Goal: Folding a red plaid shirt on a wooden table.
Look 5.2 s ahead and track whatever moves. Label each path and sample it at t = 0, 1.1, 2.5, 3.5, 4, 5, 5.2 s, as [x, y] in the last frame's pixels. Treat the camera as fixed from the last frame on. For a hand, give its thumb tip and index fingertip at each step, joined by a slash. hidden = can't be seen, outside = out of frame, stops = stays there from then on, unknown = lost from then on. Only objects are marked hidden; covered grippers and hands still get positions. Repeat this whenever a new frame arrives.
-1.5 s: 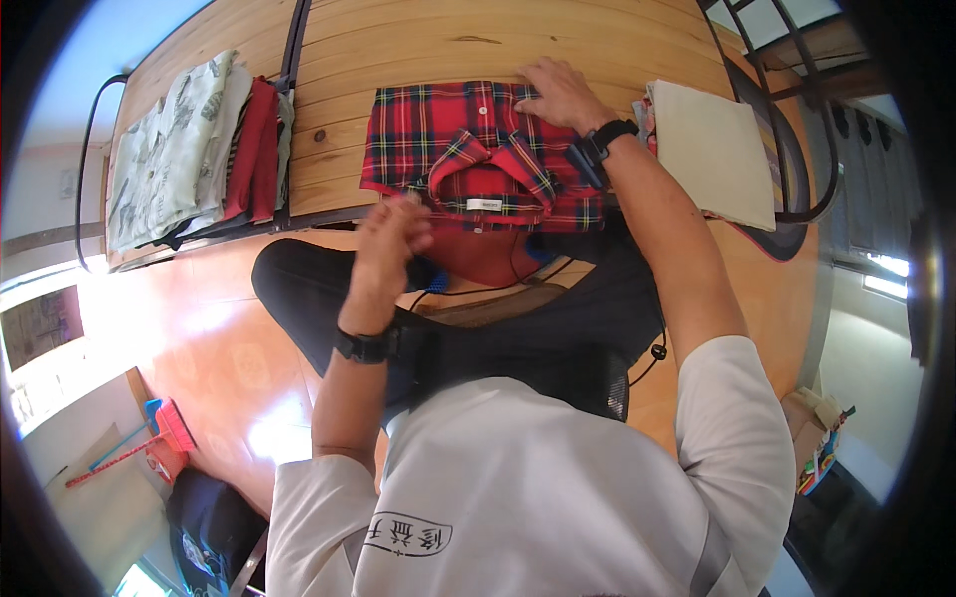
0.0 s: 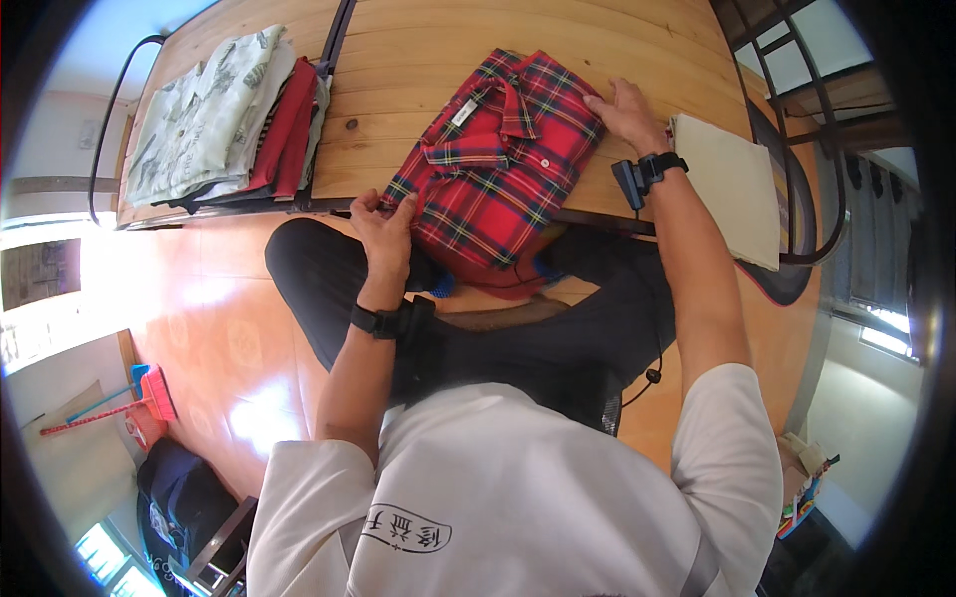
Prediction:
left hand: [409, 198]/[375, 193] [481, 109]/[442, 109] [446, 100]/[441, 119] [490, 157]/[468, 148] [398, 127]/[368, 121] [510, 136]/[479, 94] [507, 136]/[479, 93]
right hand: [594, 89]/[611, 84] [584, 133]/[599, 141] [519, 144]/[525, 143] [527, 150]/[543, 121] [524, 146]/[541, 116] [523, 127]/[547, 96] [523, 129]/[545, 97]

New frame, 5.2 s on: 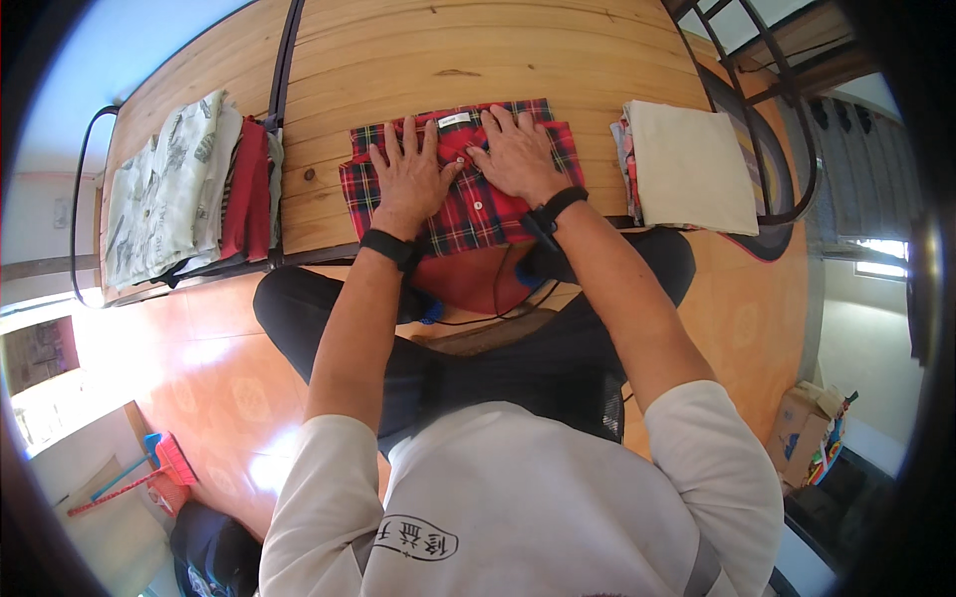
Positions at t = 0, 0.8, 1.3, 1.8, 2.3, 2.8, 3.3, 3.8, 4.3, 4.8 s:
red plaid shirt: [465, 179] [465, 179] [465, 179] [472, 174] [452, 181] [496, 176] [662, 174] [704, 157] [683, 162] [691, 157]
left hand: [460, 161]/[427, 124] [461, 163]/[424, 123] [437, 195]/[403, 157] [391, 184]/[353, 174] [374, 194]/[373, 185] [406, 185]/[402, 161] [623, 147]/[612, 112] [675, 125]/[664, 100] [647, 168]/[636, 141] [644, 153]/[637, 104]
right hand: [474, 152]/[491, 115] [480, 149]/[495, 114] [474, 155]/[489, 120] [549, 138]/[571, 114] [522, 169]/[535, 165] [565, 145]/[561, 132] [710, 172]/[715, 153] [760, 150]/[758, 133] [729, 176]/[744, 163] [719, 174]/[742, 158]

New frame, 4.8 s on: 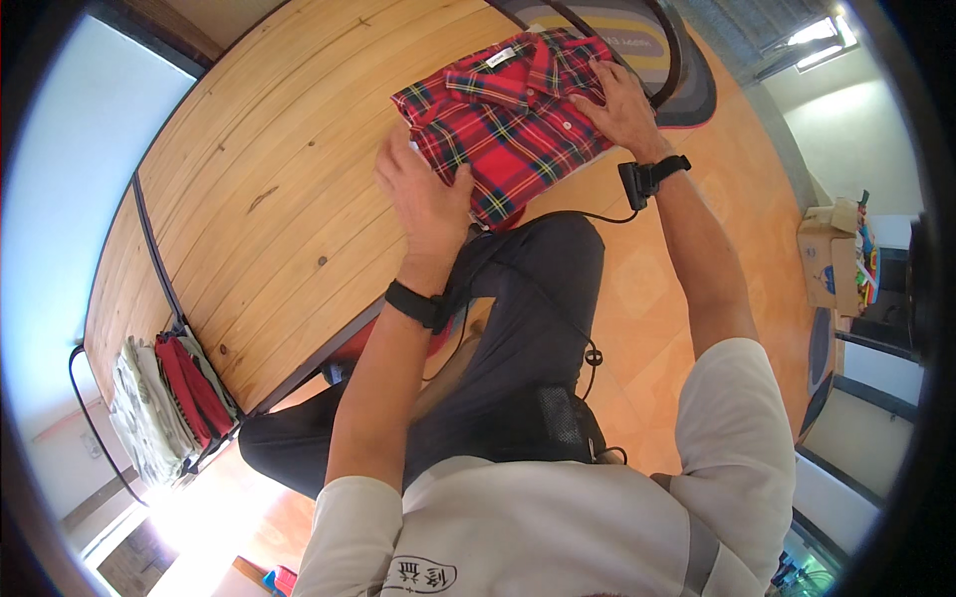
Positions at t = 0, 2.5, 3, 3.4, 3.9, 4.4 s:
red plaid shirt: [511, 122] [489, 263] stops
left hand: [454, 159]/[401, 124] [543, 263]/[538, 235] [710, 395]/[723, 364] [519, 462]/[533, 440] [197, 508]/[190, 495] [186, 416]/[174, 412]

